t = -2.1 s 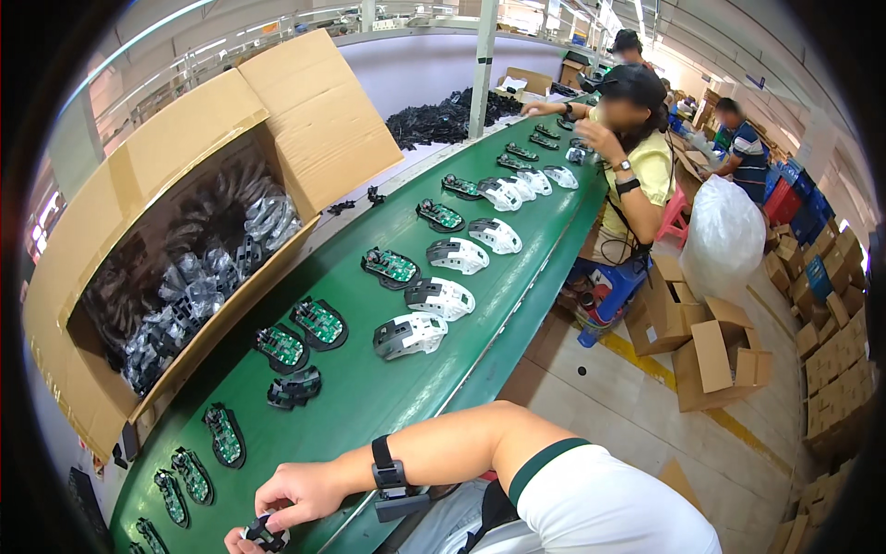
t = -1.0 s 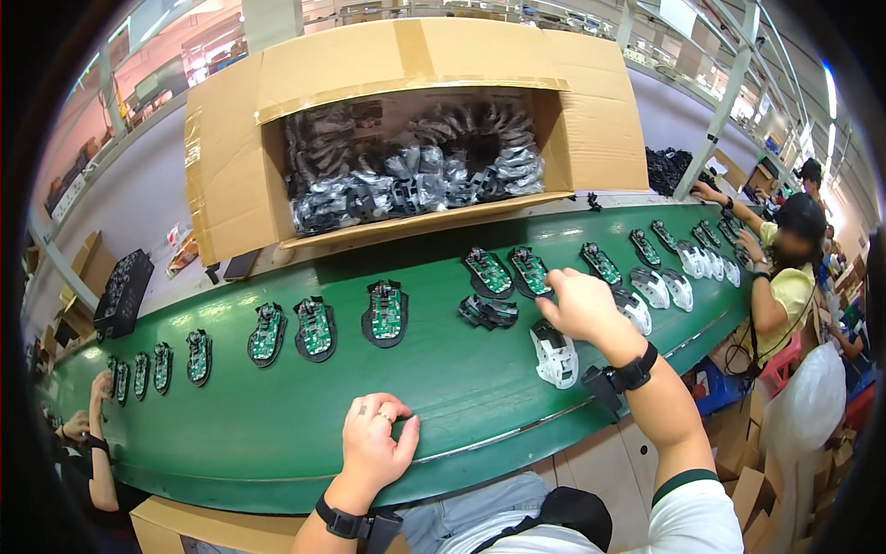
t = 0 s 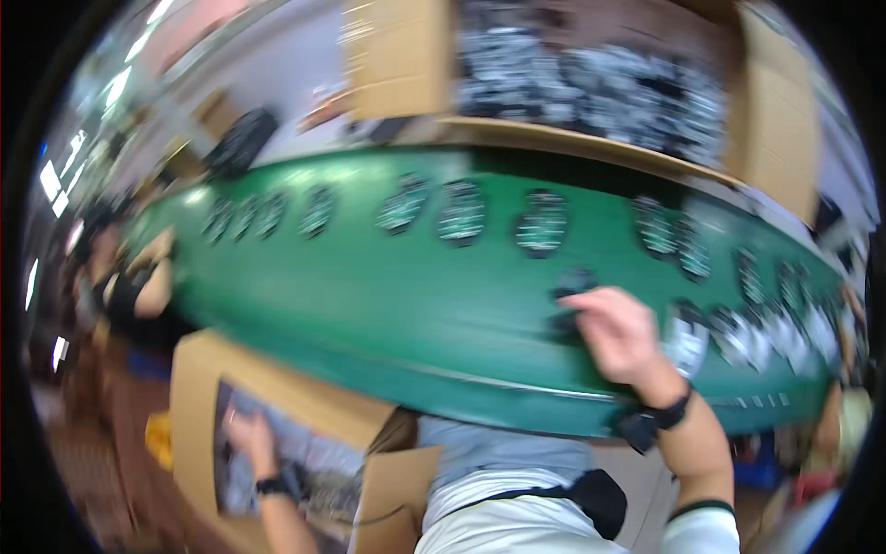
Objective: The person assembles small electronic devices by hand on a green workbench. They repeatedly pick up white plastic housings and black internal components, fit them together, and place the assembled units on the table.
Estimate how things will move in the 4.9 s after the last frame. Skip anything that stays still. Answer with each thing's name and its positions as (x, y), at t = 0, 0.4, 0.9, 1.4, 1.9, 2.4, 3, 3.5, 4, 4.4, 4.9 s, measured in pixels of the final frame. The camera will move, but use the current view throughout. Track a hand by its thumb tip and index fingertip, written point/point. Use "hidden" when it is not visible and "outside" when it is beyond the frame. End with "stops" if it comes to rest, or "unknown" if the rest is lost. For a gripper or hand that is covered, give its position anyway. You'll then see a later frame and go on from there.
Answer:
white plastic mouse housing: hidden hidden (482, 283) (484, 303) (492, 322) (583, 346) (599, 338) (720, 342) (736, 321) stops
black plastic mouse insert: (568, 324) (540, 342) (522, 300) (526, 327) (538, 347) (606, 341) (617, 335) (715, 322) (736, 298) stops
black plastic mouse insert: (574, 285) (642, 299) (642, 299) (642, 299) (642, 299) (642, 299) (642, 299) (642, 299) (650, 304) (655, 308) (644, 310)
left hand: (256, 412)/(235, 403) (222, 406)/(219, 403) (459, 284)/(453, 246) (482, 305)/(478, 279) (479, 329)/(477, 294) (593, 372)/(579, 313) (607, 338)/(597, 327) (612, 377)/(613, 353) (629, 370)/(621, 363) (606, 518)/(590, 521) (281, 475)/(247, 481)
right hand: (585, 320)/(572, 304) (540, 345)/(541, 325) (518, 324)/(518, 302) (519, 354)/(527, 312) (524, 375)/(537, 304) (592, 384)/(607, 308) (609, 372)/(614, 323) (724, 294)/(714, 305) (621, 354)/(611, 326) (650, 313)/(652, 265) (640, 317)/(642, 271)

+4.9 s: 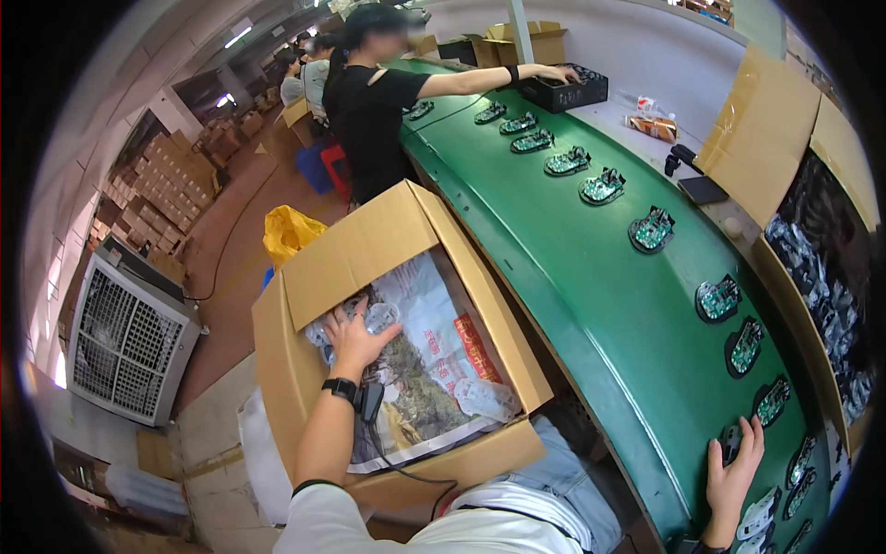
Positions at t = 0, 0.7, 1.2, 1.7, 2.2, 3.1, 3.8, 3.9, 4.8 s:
black plastic mouse insert: (730, 442) (737, 435) (754, 431) (757, 436) (756, 437) (761, 473) (763, 473) (765, 476) (750, 487)
stack of white mouse housings: (346, 321) hidden hidden hidden hidden hidden (382, 321) (477, 281) (562, 207)
left hand: (390, 326)/(356, 305) (349, 288)/(332, 280) (345, 286)/(327, 277) (336, 272)/(316, 265) (339, 286)/(325, 277) (402, 318)/(359, 283) (423, 371)/(382, 322) (504, 361)/(483, 289) (594, 205)/(566, 185)
right hand: (718, 451)/(745, 421) (713, 452)/(738, 425) (712, 440)/(735, 426) (713, 431)/(735, 420) (712, 434)/(735, 421) (747, 469)/(762, 454) (742, 470)/(758, 453) (740, 466)/(755, 453) (711, 464)/(730, 446)

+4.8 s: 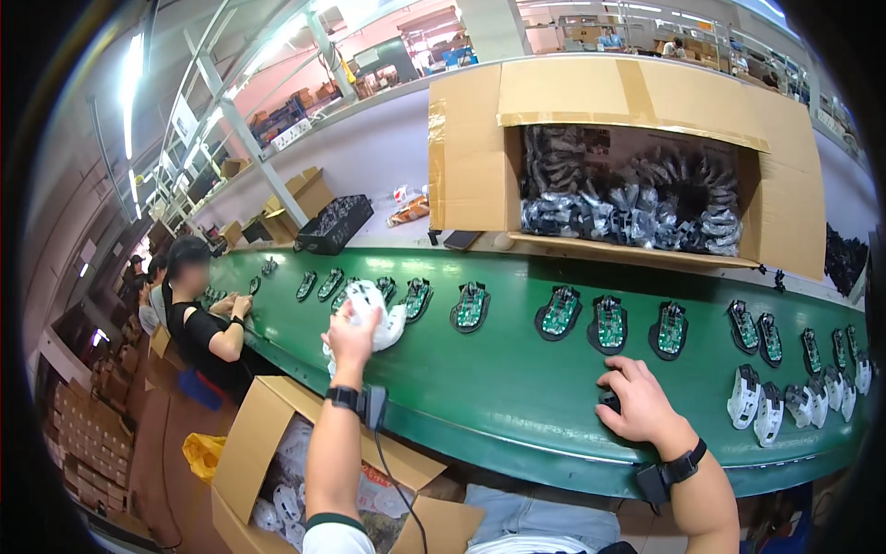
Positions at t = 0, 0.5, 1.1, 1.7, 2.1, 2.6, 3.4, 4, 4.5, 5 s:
black plastic mouse insert: (611, 403) (624, 388) (579, 395) (585, 412) (588, 399) (568, 408) hidden hidden hidden (691, 386)
white plastic mouse housing: hidden (551, 369) (558, 396) (563, 416) (569, 396) (544, 403) (629, 403) (701, 397) stops
white plastic mouse housing: hidden hidden hidden hidden hidden hidden (441, 306) (488, 321) stops
bunch of black mouse inserts: hidden hidden hidden hidden hidden hidden hidden (537, 221) (539, 220) (524, 367)
left hand: (377, 310)/(356, 309) (559, 389)/(553, 342) (575, 422)/(561, 365) (577, 448)/(575, 390) (572, 410)/(568, 381) (558, 413)/(550, 394) (447, 321)/(438, 310) (485, 334)/(480, 328) stops
right hand: (599, 408)/(604, 383) (613, 409)/(640, 376) (581, 424)/(585, 378) (571, 436)/(579, 384) (570, 411)/(579, 373) (574, 417)/(575, 406) (576, 224)/(574, 209) (531, 230)/(546, 218) (542, 223)/(547, 205) (530, 406)/(523, 367)

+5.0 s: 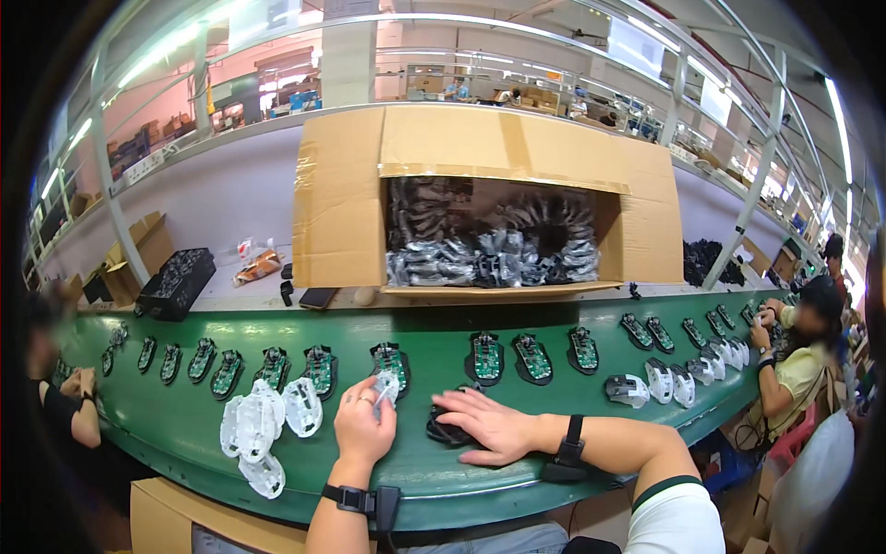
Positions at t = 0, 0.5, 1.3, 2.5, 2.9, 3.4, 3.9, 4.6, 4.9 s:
white plastic mouse housing: (383, 389) (377, 391) (375, 391) (374, 382) (375, 397) (368, 409) (446, 450) (443, 466) (440, 454)
bunch of black mouse inserts: hidden (532, 260) (528, 268) (425, 393) (464, 391) stops
black plastic mouse insert: hidden hidden hidden hidden (501, 393) (487, 421) (482, 432) (468, 456) (466, 451)
left hand: (385, 402)/(379, 399) (377, 400)/(372, 406) (378, 400)/(375, 406) (375, 399)/(369, 398) (377, 405)/(369, 406) (382, 419)/(362, 411) (453, 453)/(443, 442) (472, 482)/(435, 462) (449, 464)/(434, 443)
right hand: (464, 458)/(443, 423) (527, 275)/(536, 245) (525, 287)/(529, 261) (439, 434)/(414, 382) (514, 411)/(492, 407) (479, 441)/(485, 409) (472, 460)/(475, 404) (453, 486)/(446, 444) (447, 469)/(442, 430)

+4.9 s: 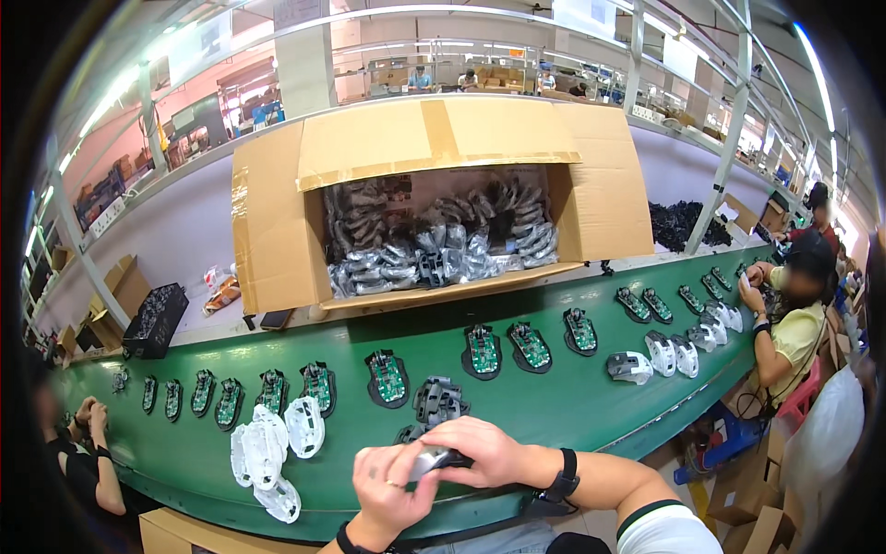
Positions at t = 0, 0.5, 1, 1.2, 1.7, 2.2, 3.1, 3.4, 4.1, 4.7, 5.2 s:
white plastic mouse housing: (426, 463) (412, 465) (510, 412) (548, 388) stops
black plastic mouse insert: (451, 458) (435, 460) (506, 400) (532, 376) stops
white plastic mouse housing: (305, 427) (305, 427) (305, 427) (322, 415) (391, 430) (401, 445) (402, 438) (401, 441) (414, 466) (397, 472) (441, 429)
black plastic mouse insert: hidden hidden hidden hidden (452, 396) (440, 433) (431, 442) (439, 441) (433, 461) (425, 470) (474, 412)
left hand: (439, 469)/(421, 451) (427, 468)/(409, 457) (339, 436)/(317, 408) (339, 430)/(329, 405) (403, 443)/(378, 415) (413, 454)/(394, 425) (411, 461)/(389, 430) (407, 466)/(385, 434) (433, 479)/(411, 450) (417, 475)/(395, 460) (423, 462)/(394, 430)
right hand: (439, 474)/(428, 437) (450, 456)/(439, 449) (507, 371)/(502, 358) (446, 411)/(448, 377) (450, 408)/(448, 380) (456, 430)/(458, 419) (437, 466)/(424, 416) (442, 465)/(431, 414) (428, 482)/(424, 443) (432, 479)/(414, 445) (491, 403)/(476, 384)

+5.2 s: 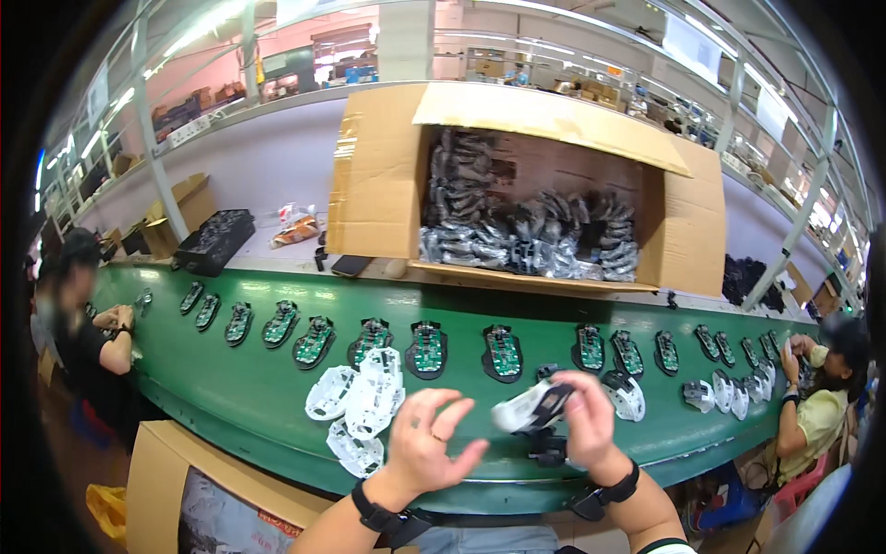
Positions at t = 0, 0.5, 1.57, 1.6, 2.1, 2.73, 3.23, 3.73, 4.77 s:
white plastic mouse housing: (526, 409) (636, 420) (662, 412) stops
black plastic mouse insert: (552, 400) (636, 390) (656, 395) stops
white plastic mouse housing: (379, 377) (370, 367) (458, 431) (454, 432) (456, 425) (460, 437) (456, 441) (456, 442) (425, 427)
black plastic mouse insert: hidden hidden (479, 418) (475, 417) (484, 432) (477, 452) (457, 448) (462, 441) (425, 435)
left hand: (483, 442)/(468, 402) (367, 395)/(344, 355) (458, 417)/(457, 405) (458, 417)/(459, 406) (469, 438)/(460, 419) (485, 454)/(462, 431) (480, 465)/(449, 432) (471, 459)/(444, 434) (416, 419)/(425, 418)
right hand: (570, 396)/(558, 374) (644, 391)/(640, 388) (503, 422)/(488, 407) (497, 420)/(480, 403) (471, 455)/(472, 400) (493, 464)/(465, 410) (458, 470)/(453, 407) (453, 468)/(458, 427) (439, 445)/(434, 421)

